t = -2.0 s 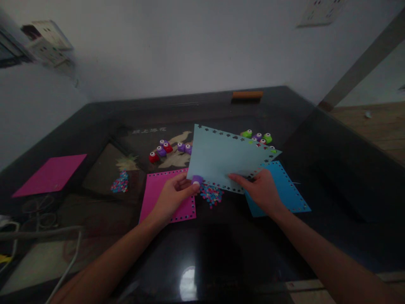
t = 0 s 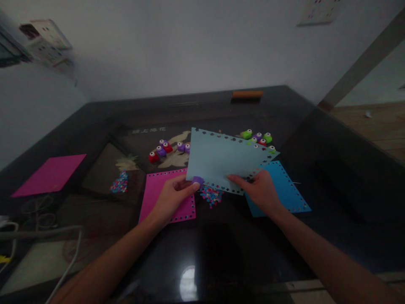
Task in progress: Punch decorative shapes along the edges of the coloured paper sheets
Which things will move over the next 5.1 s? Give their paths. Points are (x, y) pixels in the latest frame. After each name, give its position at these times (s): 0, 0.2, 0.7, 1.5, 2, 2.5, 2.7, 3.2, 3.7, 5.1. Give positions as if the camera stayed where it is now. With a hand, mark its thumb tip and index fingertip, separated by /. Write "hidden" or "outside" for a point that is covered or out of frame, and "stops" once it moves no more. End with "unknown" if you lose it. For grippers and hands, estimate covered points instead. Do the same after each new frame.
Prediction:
light blue paper sheet: (223, 160) (223, 160) (223, 159) (223, 160) (237, 167) (238, 168) (238, 167) (246, 161) (248, 160) (299, 157)
purple craft punch: (197, 182) (197, 182) (197, 183) (197, 183) (206, 192) (207, 195) (207, 195) (201, 193) (200, 197) (205, 192)
left hand: (200, 184)/(201, 178) (200, 184)/(201, 178) (200, 185)/(201, 180) (200, 184)/(202, 182) (209, 194)/(211, 190) (211, 199)/(212, 190) (210, 200)/(211, 189) (203, 198)/(206, 183) (196, 206)/(210, 186) (208, 198)/(211, 186)
right hand: (228, 177)/(229, 179) (228, 177)/(230, 180) (228, 177)/(231, 182) (228, 177)/(232, 182) (239, 185)/(238, 183) (241, 187)/(240, 182) (242, 186)/(241, 182) (247, 181)/(246, 177) (249, 180)/(248, 178) (311, 163)/(309, 157)

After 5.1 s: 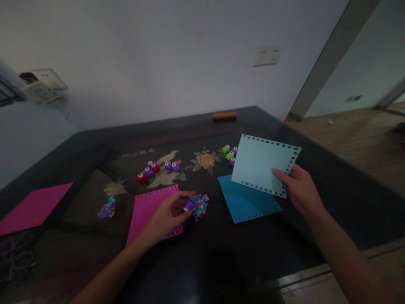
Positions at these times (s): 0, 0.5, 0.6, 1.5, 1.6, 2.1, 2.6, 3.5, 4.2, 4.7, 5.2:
light blue paper sheet: (263, 165) (253, 188) (252, 190) (251, 191) (250, 191) (252, 189) (249, 190) (248, 192) stops
purple craft punch: (189, 205) (208, 172) (213, 162) (220, 156) (221, 155) (223, 153) stops
left hand: (192, 210)/(194, 199) (209, 176)/(213, 166) (214, 166)/(217, 156) (226, 151)/(223, 149) (226, 152)/(223, 151) (214, 158)/(217, 156) (219, 192)/(224, 188) (231, 211)/(230, 192) stops
right hand: (271, 169)/(271, 164) (264, 180)/(261, 181) (263, 181)/(259, 181) (263, 182)/(257, 179) (263, 182)/(257, 179) (263, 181)/(260, 179) (259, 182)/(259, 176) (256, 184)/(258, 175) (257, 184)/(258, 173) (263, 184)/(261, 174) (262, 186)/(259, 180)

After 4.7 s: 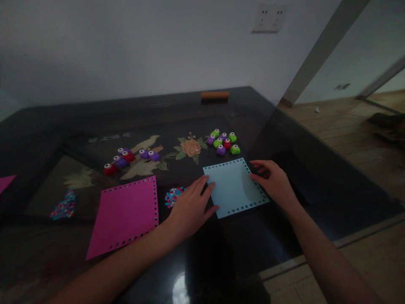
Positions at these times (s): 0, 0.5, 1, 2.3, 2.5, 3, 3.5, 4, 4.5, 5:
pink punched paper sheet: (127, 213) (127, 213) (127, 213) (127, 213) (127, 213) (127, 213) (127, 213) (126, 212) (120, 210) (120, 201)
left hand: (215, 206)/(215, 185) (215, 206)/(215, 185) (210, 196)/(211, 178) (125, 204)/(123, 183) (125, 213)/(120, 181) (125, 215)/(123, 184) (125, 215)/(121, 187) (122, 206)/(119, 185) (102, 190)/(103, 187) (95, 184)/(100, 182)
right hand: (251, 174)/(250, 163) (250, 176)/(247, 170) (252, 173)/(250, 169) (155, 187)/(154, 176) (145, 199)/(147, 175) (148, 204)/(147, 179) (148, 204)/(147, 181) (150, 202)/(150, 181) (144, 192)/(149, 175) (140, 183)/(141, 182)

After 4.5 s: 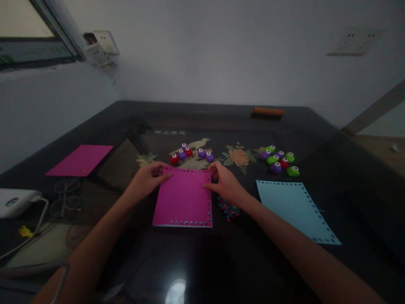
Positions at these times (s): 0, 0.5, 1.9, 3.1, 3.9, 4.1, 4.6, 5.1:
pink punched paper sheet: (185, 196) (191, 188) (178, 154) (184, 159) (210, 164) stops
purple craft punch: (209, 156) (209, 156) hidden (232, 172) (245, 196) (243, 198) stops
left hand: (174, 175)/(171, 172) (174, 168)/(173, 168) (183, 177)/(181, 182) (190, 182)/(188, 190) (217, 192)/(215, 203) (218, 194)/(217, 204) stops
right hand: (202, 186)/(208, 173) (206, 178)/(205, 177) (216, 153)/(218, 157) (227, 177)/(229, 172) (242, 198)/(237, 188) (239, 202)/(235, 191) (237, 205)/(234, 195) (237, 207)/(235, 196)

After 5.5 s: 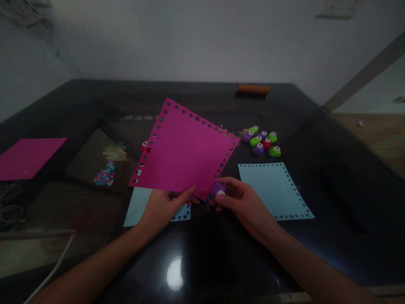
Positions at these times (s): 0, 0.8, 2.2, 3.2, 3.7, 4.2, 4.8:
pink punched paper sheet: (183, 151) (187, 157) (188, 158) (189, 159) (185, 161) (174, 153) (170, 149)
left hand: (195, 188)/(195, 195) (196, 193)/(194, 190) (198, 195)/(202, 201) (198, 196)/(200, 200) (192, 197)/(197, 193) (185, 191)/(191, 187) (187, 179)/(188, 180)
right hand: (212, 198)/(213, 184) (209, 203)/(210, 188) (209, 203)/(210, 188) (210, 203)/(210, 187) (208, 203)/(209, 187) (213, 192)/(207, 184) (228, 173)/(210, 186)

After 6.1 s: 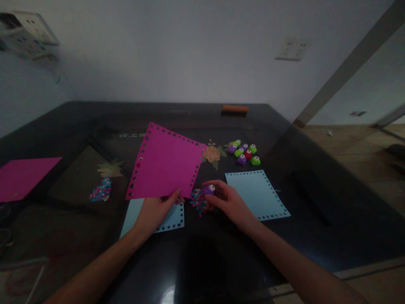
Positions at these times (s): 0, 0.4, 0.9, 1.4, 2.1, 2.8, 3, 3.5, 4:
pink punched paper sheet: (167, 165) (172, 166) (176, 169) (179, 168) (181, 169) (182, 169) (185, 169) (211, 186) (221, 196)
purple craft punch: (209, 190) (223, 182) (236, 172) (239, 159) (264, 152) stops
left hand: (180, 189)/(180, 200) (179, 189)/(179, 202) (182, 193)/(181, 201) (183, 193)/(183, 199) (184, 195)/(184, 200) (185, 196)/(184, 200) (186, 196)/(185, 205) (196, 203)/(196, 213) (202, 211)/(197, 226)
right hand: (204, 197)/(203, 187) (215, 185)/(215, 175) (229, 173)/(230, 164) (232, 162)/(233, 156) (257, 154)/(258, 151) (257, 152)/(256, 149) (261, 153)/(261, 150) (252, 178)/(245, 177) (241, 191)/(241, 185)

